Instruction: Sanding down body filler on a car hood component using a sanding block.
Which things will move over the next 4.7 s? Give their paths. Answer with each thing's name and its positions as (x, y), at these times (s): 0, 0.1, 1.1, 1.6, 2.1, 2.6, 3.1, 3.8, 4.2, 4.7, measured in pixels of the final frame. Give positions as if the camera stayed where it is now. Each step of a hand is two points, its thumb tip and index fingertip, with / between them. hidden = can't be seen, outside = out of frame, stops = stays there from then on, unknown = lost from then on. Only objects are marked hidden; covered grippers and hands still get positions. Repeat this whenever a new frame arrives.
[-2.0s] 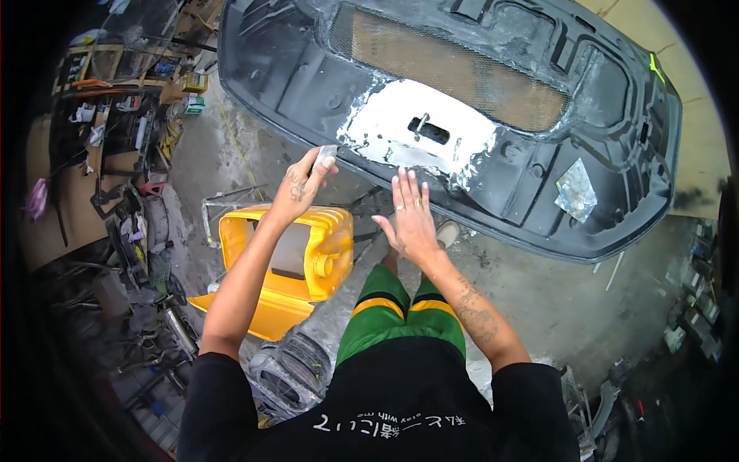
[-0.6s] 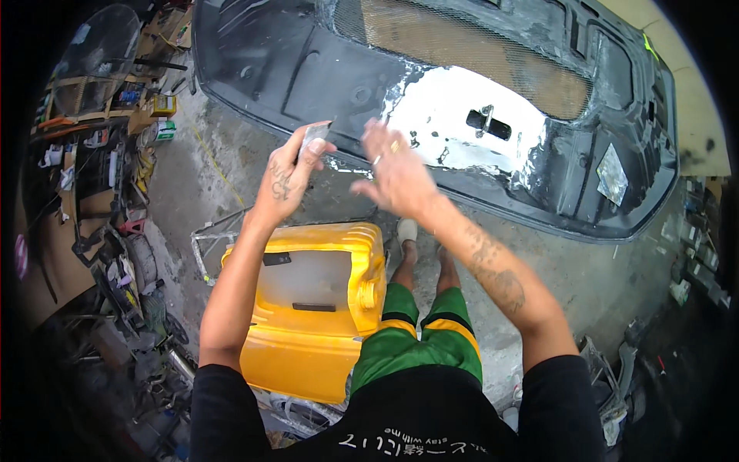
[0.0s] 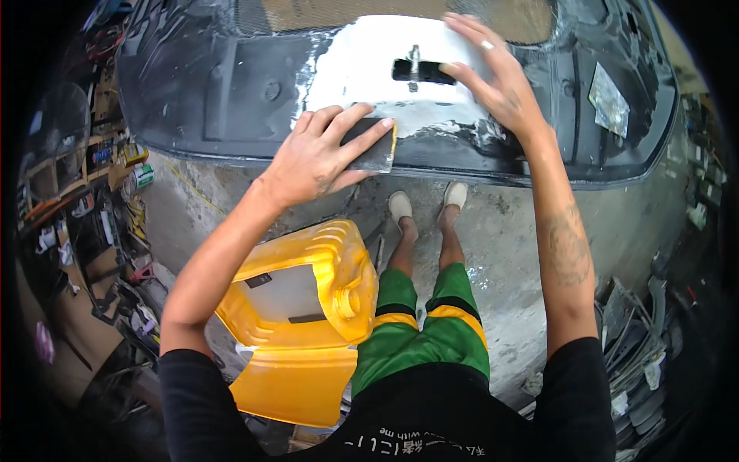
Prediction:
sanding block with dark sandpaper: (369, 143) (372, 147) (391, 132) (392, 127) (397, 127) (400, 125) (403, 127) (349, 134) (387, 127) (385, 124)
left hand: (354, 168)/(389, 124) (358, 171)/(392, 131) (377, 147)/(414, 127) (381, 143)/(418, 129) (387, 144)/(419, 128) (387, 146)/(415, 129) (386, 143)/(420, 129) (346, 148)/(385, 122) (375, 145)/(405, 125) (374, 143)/(405, 123)
right hand: (447, 70)/(449, 25) (427, 68)/(427, 23) (398, 90)/(397, 35) stops

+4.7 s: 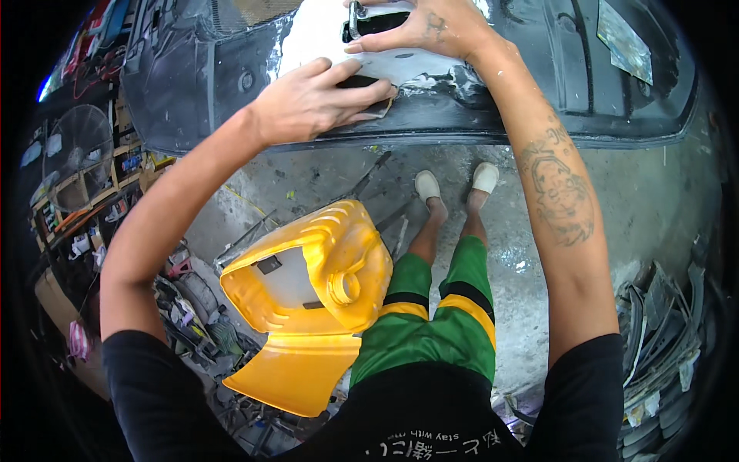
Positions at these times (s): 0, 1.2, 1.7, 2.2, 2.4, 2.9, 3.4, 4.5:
sanding block with dark sandpaper: (363, 91) (342, 84) (367, 80) (351, 76) (323, 89) (357, 87) (373, 78) (355, 69)
left hand: (355, 114)/(384, 87) (331, 100)/(370, 79) (345, 92)/(383, 81) (334, 94)/(375, 77) (323, 101)/(348, 79) (334, 100)/(382, 88) (352, 93)/(398, 80) (337, 80)/(388, 65)
right hand: (358, 48)/outside (369, 26)/outside (362, 30)/outside (364, 28)/outside (373, 23)/outside (367, 26)/outside (364, 26)/outside (367, 5)/outside

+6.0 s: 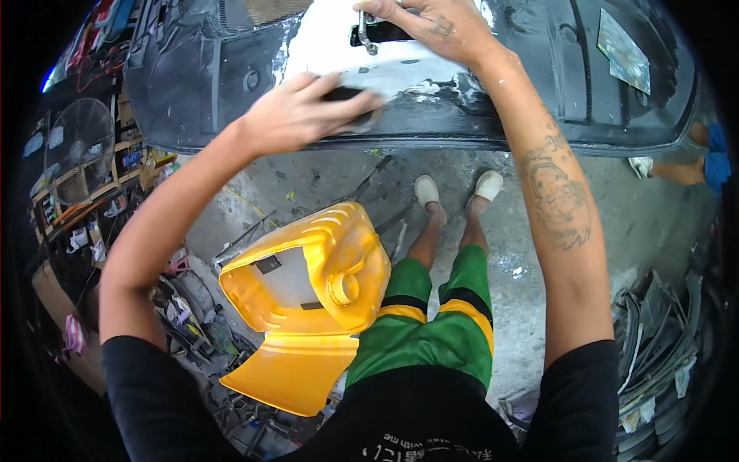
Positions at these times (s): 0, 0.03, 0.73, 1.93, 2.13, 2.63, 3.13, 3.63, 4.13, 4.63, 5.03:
sanding block with dark sandpaper: (346, 103) (329, 111) (353, 105) (357, 152) (339, 167) (328, 111) (331, 89) (327, 86) (338, 89) (338, 104) (304, 109)
left hand: (335, 116)/(371, 98) (326, 121)/(357, 100) (355, 123)/(374, 98) (350, 183)/(349, 138) (320, 171)/(342, 126) (335, 128)/(323, 75) (324, 97)/(355, 78) (310, 98)/(331, 82) (321, 101)/(342, 85) (324, 127)/(348, 108) (303, 137)/(328, 109)
right hand: (369, 13)/outside (373, 12)/outside (370, 13)/outside (397, 174)/(402, 169) (363, 190)/(360, 190) (425, 22)/outside (358, 28)/outside (364, 11)/(356, 0) (366, 13)/(379, 9) (387, 71)/(394, 44) (379, 14)/outside

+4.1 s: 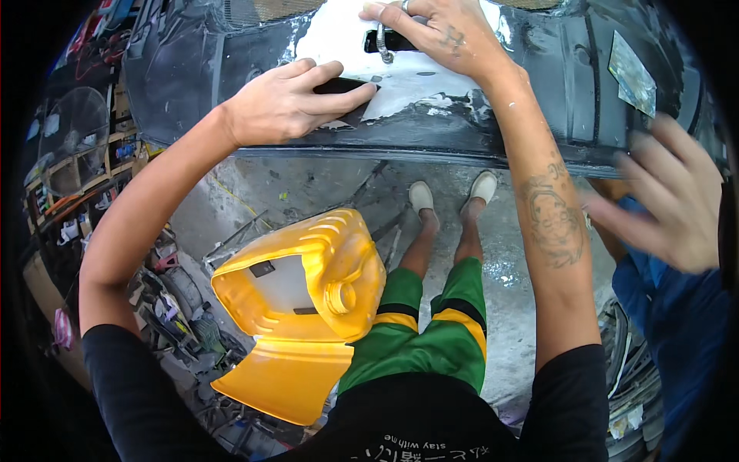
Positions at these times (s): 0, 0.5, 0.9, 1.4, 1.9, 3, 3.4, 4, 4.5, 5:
sanding block with dark sandpaper: (343, 96) (342, 111) (308, 114) (316, 123) (315, 125) (377, 104) (339, 119) (354, 112) (327, 102) (355, 129)
left hand: (325, 107)/(348, 91) (327, 134)/(352, 115) (305, 143)/(334, 116) (308, 149)/(338, 119) (310, 151)/(330, 124) (363, 132)/(377, 114) (334, 140)/(346, 123) (344, 131)/(365, 111) (345, 125)/(382, 90) (351, 141)/(383, 108)
right hand: (379, 19)/(391, 15) (396, 81)/(403, 53) (394, 21)/(378, 0) (382, 38)/(364, 3) (392, 40)/(379, 11) (377, 56)/(369, 2) (375, 54)/(371, 3) (374, 57)/(374, 5) (379, 55)/outside (378, 61)/(375, 1)

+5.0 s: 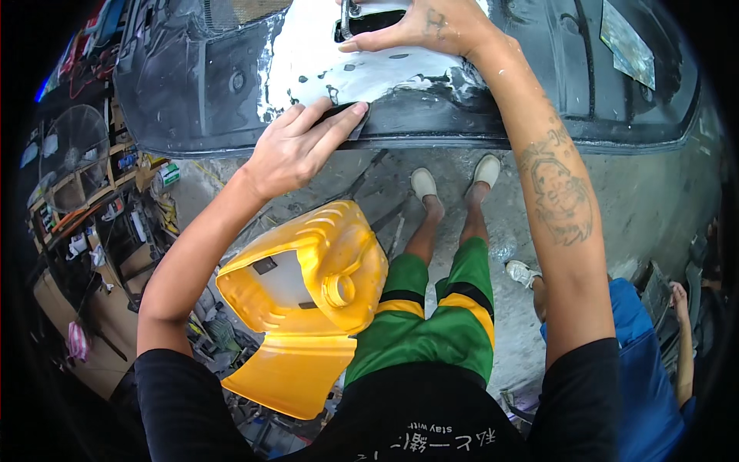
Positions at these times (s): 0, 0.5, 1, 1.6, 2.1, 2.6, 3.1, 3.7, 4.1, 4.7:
sanding block with dark sandpaper: (343, 118) (343, 120) (350, 114) (337, 119) (340, 117) (338, 94) (344, 109) (343, 109) (348, 98) (326, 109)
left hand: (340, 130)/(369, 93) (339, 137)/(365, 96) (345, 135)/(371, 98) (325, 136)/(358, 103) (326, 133)/(364, 102) (338, 124)/(369, 88) (348, 132)/(379, 95) (332, 128)/(360, 96) (336, 125)/(377, 93) (329, 125)/(349, 100)
right hand: (358, 46)/outside (361, 43)/outside (364, 43)/outside (359, 43)/outside (353, 42)/outside (367, 41)/outside (372, 45)/(356, 1) (364, 42)/outside stops

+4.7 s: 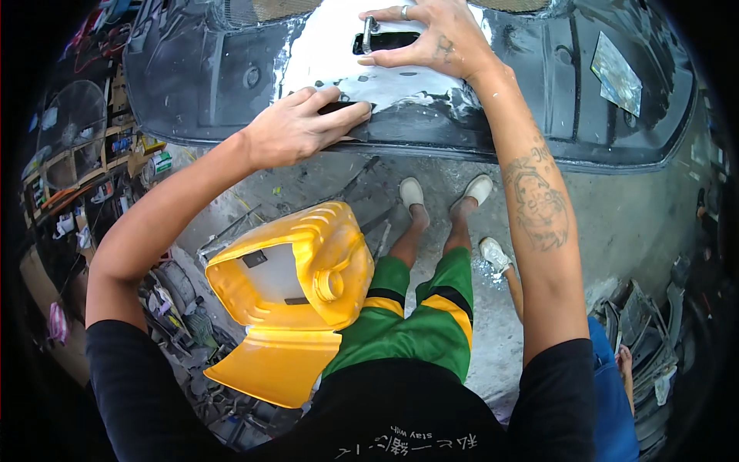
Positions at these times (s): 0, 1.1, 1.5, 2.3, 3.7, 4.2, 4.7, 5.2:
sanding block with dark sandpaper: (336, 113) (340, 177) (373, 206) (377, 205) (411, 197) (368, 172) (365, 114) (395, 108)
left hand: (336, 128)/(358, 108) (329, 154)/(352, 178) (369, 194)/(362, 187) (385, 212)/(378, 168) (413, 201)/(427, 181) (350, 142)/(383, 121) (357, 130)/(376, 95) (373, 124)/(413, 104)
right hand: (375, 56)/outside (378, 195)/(387, 151) (390, 206)/(400, 193) (395, 208)/(401, 190) (436, 200)/(441, 162) (401, 187)/(403, 178) (394, 38)/outside (381, 37)/outside

